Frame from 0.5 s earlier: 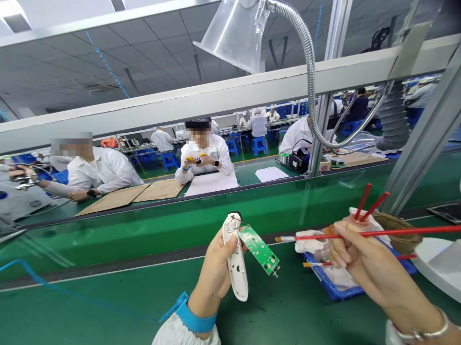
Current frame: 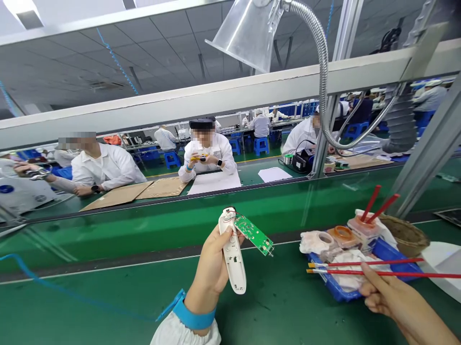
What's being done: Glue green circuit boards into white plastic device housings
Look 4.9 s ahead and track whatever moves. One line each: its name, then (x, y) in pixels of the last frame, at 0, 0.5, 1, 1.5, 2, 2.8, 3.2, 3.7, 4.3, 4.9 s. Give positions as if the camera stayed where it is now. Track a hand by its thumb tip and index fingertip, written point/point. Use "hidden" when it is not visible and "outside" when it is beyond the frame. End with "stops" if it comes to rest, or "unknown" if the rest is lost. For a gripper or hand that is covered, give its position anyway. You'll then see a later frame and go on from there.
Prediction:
white plastic device housing: (233, 251) (237, 261) (252, 284) (254, 265) (251, 252) (265, 263) (263, 259) (261, 260) (270, 283) (273, 284)
green circuit board: (254, 235) (266, 253) (294, 295) (297, 302) (282, 277) (286, 277) (287, 272) (272, 274) (276, 267) (278, 269)
left hand: (234, 225)/(235, 223) (241, 235)/(246, 226) (255, 270)/(246, 231) (254, 280)/(277, 251) (244, 267)/(269, 240) (262, 273)/(282, 252) (274, 272)/(278, 252) (266, 261)/(278, 258) (267, 252)/(257, 233) (272, 258)/(259, 234)
right hand: (353, 267)/(365, 290) (354, 268)/(369, 290) (289, 269)/(277, 274) (298, 278)/(273, 267) (277, 281)/(267, 256) (277, 271)/(277, 264) (278, 254)/(278, 264) (266, 263)/(272, 262) (271, 258)/(276, 244) (272, 262)/(278, 257)

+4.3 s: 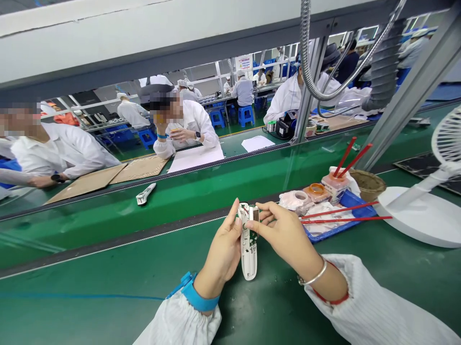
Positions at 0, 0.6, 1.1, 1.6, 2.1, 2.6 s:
green circuit board: (253, 228) (254, 230) (253, 231) (249, 231) (242, 236) (239, 233)
left hand: (243, 217)/(236, 201) (248, 221)/(238, 201) (245, 219)/(237, 201) (242, 218)/(237, 202) (243, 217)/(236, 210) (240, 217)/(229, 212)
right hand: (247, 221)/(253, 208) (249, 225)/(255, 219) (247, 227)/(254, 219) (243, 230)/(250, 218) (241, 235)/(245, 215) (237, 235)/(234, 228)

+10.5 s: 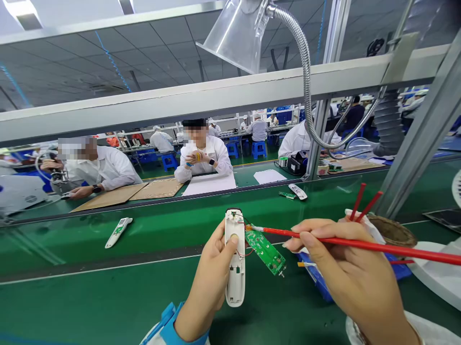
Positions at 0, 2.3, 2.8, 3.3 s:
red-handled glue brush: (357, 244) hidden (418, 263) (382, 287)
white housing with wired green circuit board: (235, 257) (199, 212) stops
white housing with wired green circuit board: (297, 192) hidden (250, 225) (229, 295)

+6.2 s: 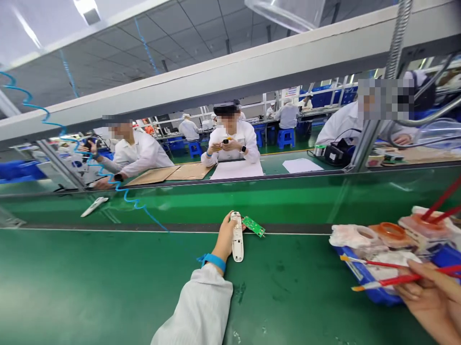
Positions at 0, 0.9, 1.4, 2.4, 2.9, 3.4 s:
right hand: (416, 259)/(423, 273) (402, 260)/(409, 268) (400, 262)/(405, 269) (400, 262)/(409, 269) (401, 261)/(411, 270) (400, 261)/(406, 269)

